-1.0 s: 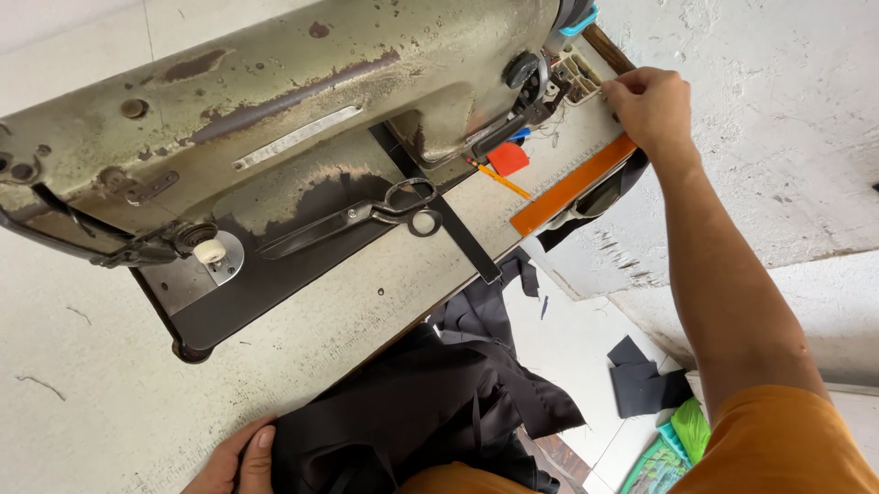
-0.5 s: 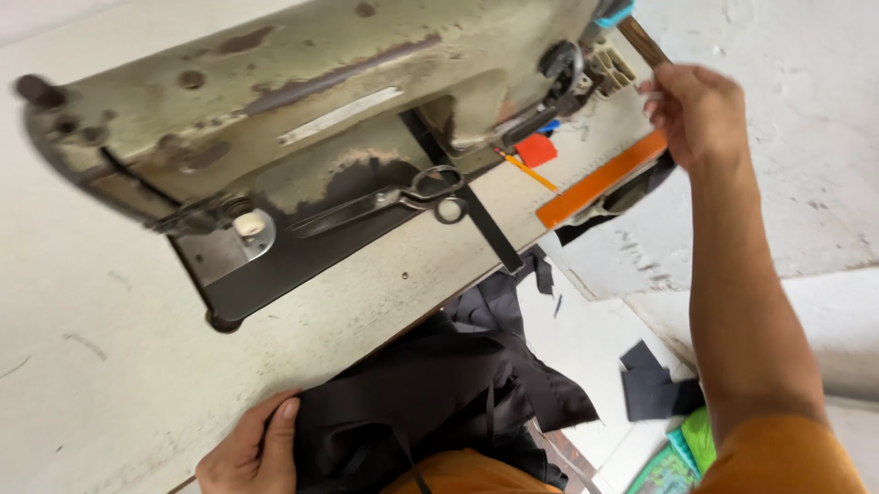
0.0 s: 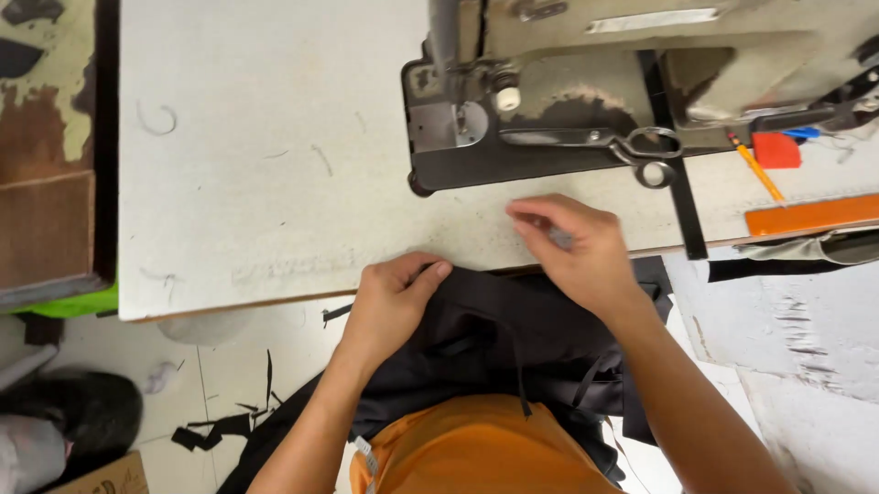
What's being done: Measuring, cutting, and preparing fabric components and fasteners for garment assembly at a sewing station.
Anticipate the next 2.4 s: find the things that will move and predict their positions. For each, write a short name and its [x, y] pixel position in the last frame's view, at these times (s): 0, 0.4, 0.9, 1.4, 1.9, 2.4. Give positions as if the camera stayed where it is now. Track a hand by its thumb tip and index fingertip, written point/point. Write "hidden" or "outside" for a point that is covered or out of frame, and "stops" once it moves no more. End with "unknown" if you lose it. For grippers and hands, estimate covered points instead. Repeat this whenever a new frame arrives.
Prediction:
black fabric garment: [501, 336] [469, 343] [493, 336] [464, 348] [464, 348] [477, 352]
left hand: [443, 265]/[451, 265] [427, 272]/[438, 274] [441, 282]/[447, 298] [437, 281]/[447, 276] [442, 299]/[459, 286] [439, 324]/[449, 329]
right hand: [522, 224]/[516, 207] [497, 289]/[485, 255] [629, 283]/[617, 260] [463, 292]/[463, 301] [459, 300]/[459, 307] [465, 222]/[478, 209]

